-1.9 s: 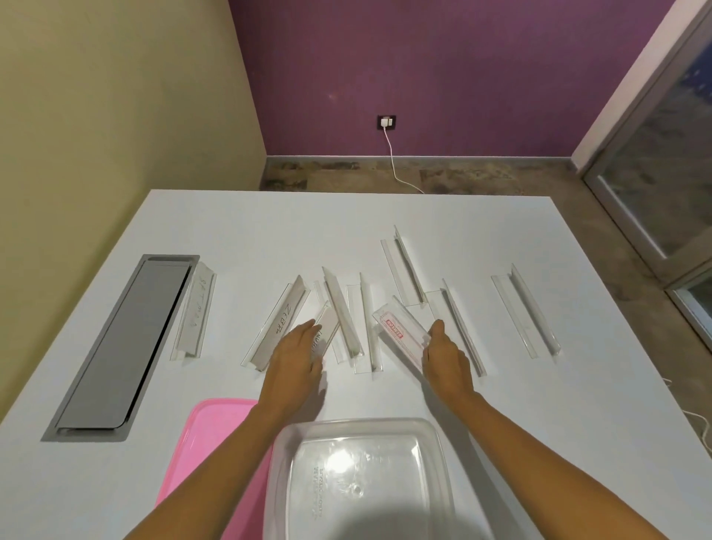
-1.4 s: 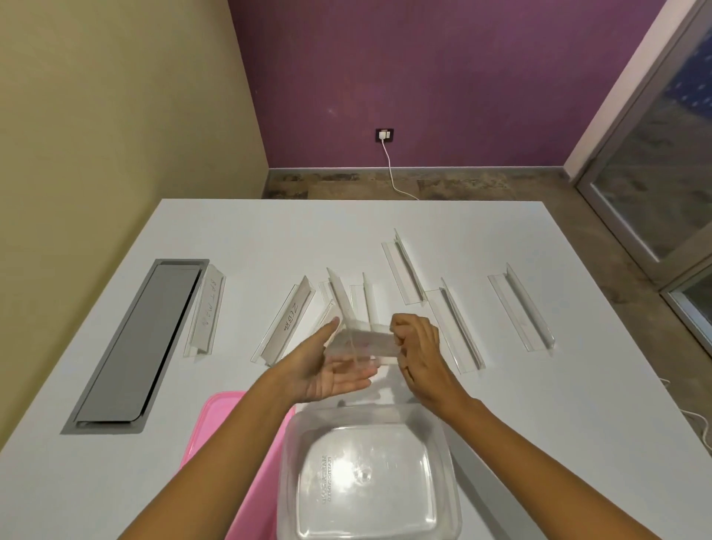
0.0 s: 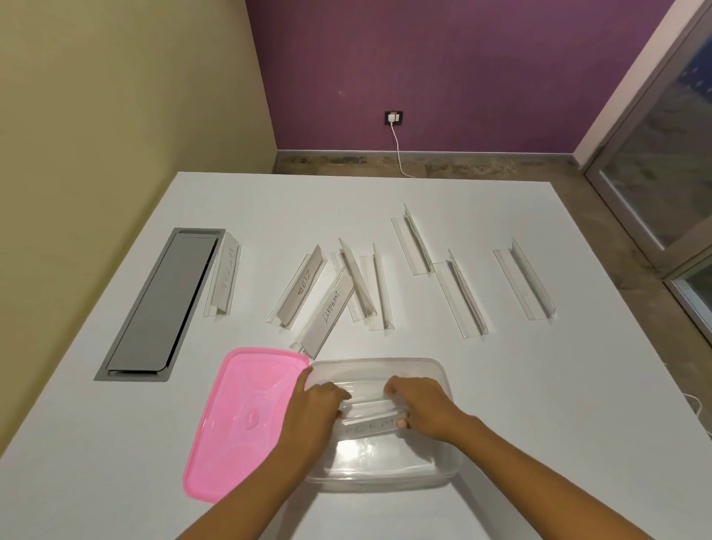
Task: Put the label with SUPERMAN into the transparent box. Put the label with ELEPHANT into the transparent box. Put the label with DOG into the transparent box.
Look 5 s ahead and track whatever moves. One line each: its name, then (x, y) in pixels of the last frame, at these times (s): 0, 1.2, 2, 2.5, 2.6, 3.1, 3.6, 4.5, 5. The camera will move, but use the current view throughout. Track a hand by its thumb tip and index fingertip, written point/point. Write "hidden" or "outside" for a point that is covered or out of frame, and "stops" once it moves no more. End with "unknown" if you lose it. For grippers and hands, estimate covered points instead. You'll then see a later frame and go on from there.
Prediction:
SUPERMAN label in clear holder: (372, 421) (375, 402) (375, 402) (375, 402) (375, 402) hidden hidden hidden hidden
ELEPHANT label in clear holder: (325, 314) (325, 314) (323, 331) (341, 311) (353, 321) (356, 399) (355, 400) (368, 397) (368, 397)
DOG label in clear holder: (355, 278) (355, 278) (355, 278) (355, 278) (355, 278) (355, 278) (355, 278) (353, 278) (341, 278)
left hand: (337, 400)/(350, 394) (322, 443)/(338, 427) (326, 437)/(337, 421) (326, 427)/(336, 402) (321, 411)/(329, 381) (325, 400)/(334, 374) (321, 416)/(330, 413) (319, 403)/(330, 389) (349, 327)/(334, 316)
right hand: (398, 420)/(388, 390) (354, 327)/(340, 313) (333, 314)/(320, 313) (349, 329)/(337, 292) (363, 347)/(354, 306) (360, 416)/(353, 375) (366, 400)/(357, 380) (386, 296)/(377, 293) (372, 310)/(363, 300)

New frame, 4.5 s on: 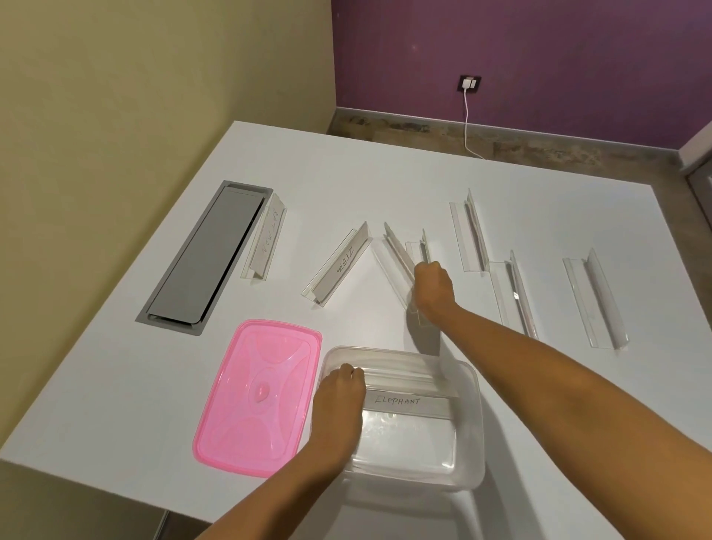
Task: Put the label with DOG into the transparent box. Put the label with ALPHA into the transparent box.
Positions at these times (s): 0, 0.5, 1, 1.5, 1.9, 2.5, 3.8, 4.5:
DOG label in clear holder: (398, 266) (387, 268) (364, 315) (384, 366) (390, 401) stops
ALPHA label in clear holder: (422, 252) (422, 252) (422, 252) (422, 252) (422, 252) (422, 252) (394, 290) (392, 364)
left hand: (342, 394)/(356, 380) (388, 327)/(373, 310) (353, 282)/(349, 290) (363, 331)/(330, 300) (353, 395)/(374, 365) (360, 384)/(375, 365) (381, 264)/(364, 270) (369, 342)/(361, 313)
right hand: (431, 292)/(422, 286) (415, 308)/(407, 294) (414, 354)/(407, 338) (402, 407)/(400, 356) (414, 418)/(406, 371) (408, 371)/(410, 354) (441, 324)/(435, 310) (416, 406)/(412, 358)

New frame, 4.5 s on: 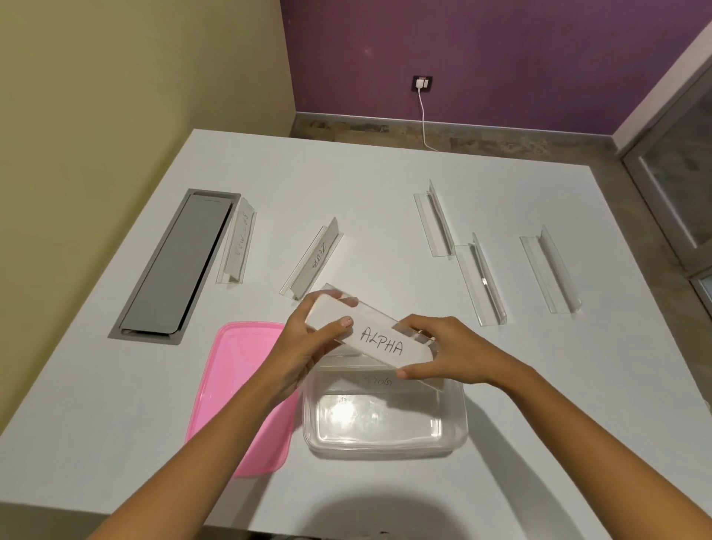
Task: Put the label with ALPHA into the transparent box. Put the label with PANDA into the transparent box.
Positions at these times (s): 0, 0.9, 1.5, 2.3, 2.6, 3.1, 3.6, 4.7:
ALPHA label in clear holder: (372, 336) (378, 379) (384, 381) (384, 381) (384, 381) (384, 381) (384, 381) hidden
PANDA label in clear holder: (481, 281) (481, 281) (479, 280) (437, 265) (391, 293) (380, 325) (382, 362) (386, 379)
left hand: (349, 323)/(339, 299) (335, 380)/(340, 367) (340, 380)/(349, 364) (388, 291)/(391, 297) (382, 286)/(383, 301) (376, 329)/(380, 328) (340, 372)/(348, 327) (372, 369)/(367, 351)
right hand: (399, 378)/(391, 335) (408, 384)/(395, 352) (500, 310)/(509, 303) (486, 322)/(494, 286) (447, 343)/(450, 309) (396, 367)/(397, 314) (416, 370)/(399, 335) (480, 302)/(475, 290)

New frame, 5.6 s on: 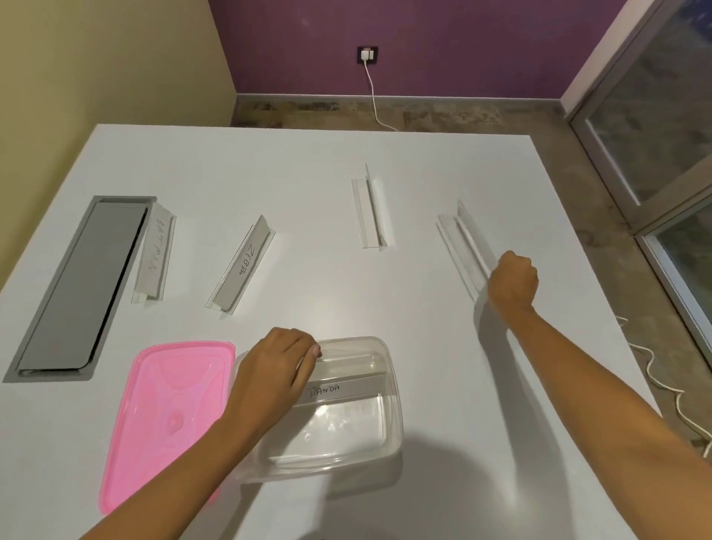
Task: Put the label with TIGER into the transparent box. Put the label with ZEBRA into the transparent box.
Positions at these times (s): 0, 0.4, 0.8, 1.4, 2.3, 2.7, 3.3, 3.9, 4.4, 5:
BUTTER label in clear holder: (469, 252) (381, 286) (328, 365) (320, 412) (318, 443) (311, 446) (311, 446) (311, 446) (311, 446) hidden
ZEBRA label in clear holder: (241, 264) (241, 264) (241, 264) (241, 264) (241, 264) (241, 264) (243, 265) (280, 256) (308, 335) (316, 443)
left hand: (313, 345)/(315, 356) (316, 314)/(311, 269) (314, 398)/(325, 325) (308, 440)/(310, 383) (286, 438)/(317, 412) (254, 343)/(260, 340) (215, 304)/(212, 306) (281, 328)/(282, 336) (286, 377)/(242, 321) (285, 443)/(291, 417)
right hand: (510, 280)/(503, 275) (435, 301)/(432, 298) (384, 359)/(385, 351) (341, 430)/(333, 369) (363, 429)/(346, 408) (336, 407)/(337, 403) (330, 384)/(328, 386) (309, 311)/(307, 308) (323, 385)/(327, 338) (343, 454)/(325, 409)

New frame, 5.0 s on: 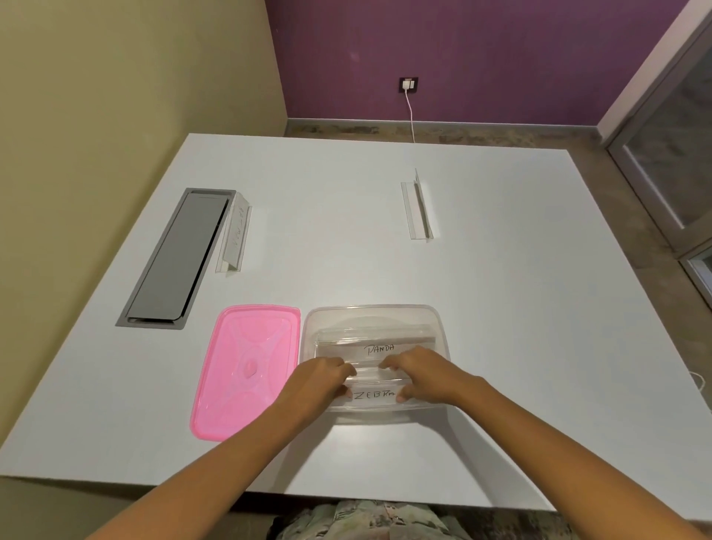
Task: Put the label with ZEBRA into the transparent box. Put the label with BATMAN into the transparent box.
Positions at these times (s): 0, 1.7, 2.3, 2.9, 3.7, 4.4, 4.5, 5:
BATMAN label in clear holder: (234, 233) (237, 231) (313, 224) (386, 261) (374, 384) (377, 390) (377, 391) (371, 392)
left hand: (350, 385)/(354, 365) (225, 266)/(221, 267) (311, 280)/(310, 274) (373, 326)/(375, 309) (355, 389)/(359, 355) (359, 391)/(359, 363) (360, 390)/(359, 363) (352, 358)/(352, 357)
right hand: (399, 400)/(382, 364) (383, 332)/(376, 330) (396, 309)/(389, 304) (386, 299)/(389, 279) (401, 382)/(383, 349) (408, 389)/(383, 362) (411, 387)/(383, 362) (414, 382)/(385, 364)

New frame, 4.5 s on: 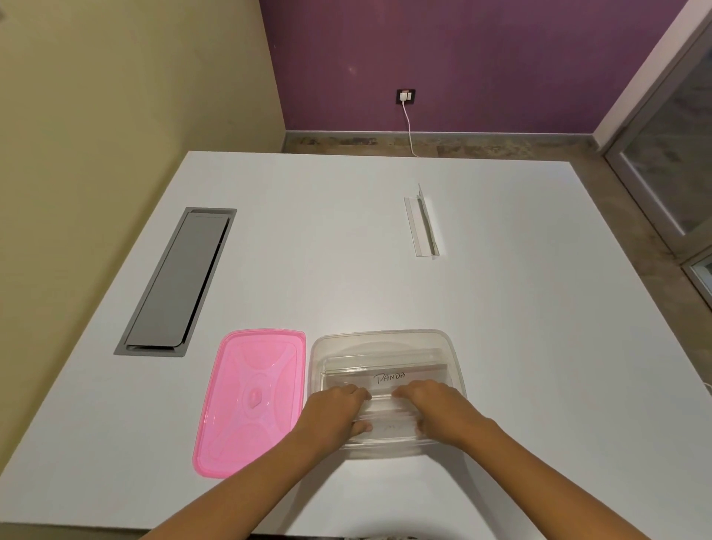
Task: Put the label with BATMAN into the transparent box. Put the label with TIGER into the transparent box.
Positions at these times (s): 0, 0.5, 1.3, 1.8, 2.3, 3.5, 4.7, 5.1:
TIGER label in clear holder: (422, 224) (422, 224) (422, 224) (422, 224) (422, 220) (382, 275) (386, 401) (388, 417)
left hand: (371, 421)/(368, 390) (363, 389)/(361, 386) (362, 379)/(365, 379) (373, 335)/(378, 319) (378, 326)/(385, 328) (375, 280)/(383, 286) (344, 419)/(364, 382) (345, 442)/(366, 408)
right hand: (424, 417)/(394, 389) (427, 411)/(396, 391) (416, 357)/(412, 357) (439, 244)/(439, 235) (435, 228)/(439, 234) (427, 297)/(425, 281) (423, 395)/(405, 366) (416, 427)/(407, 388)

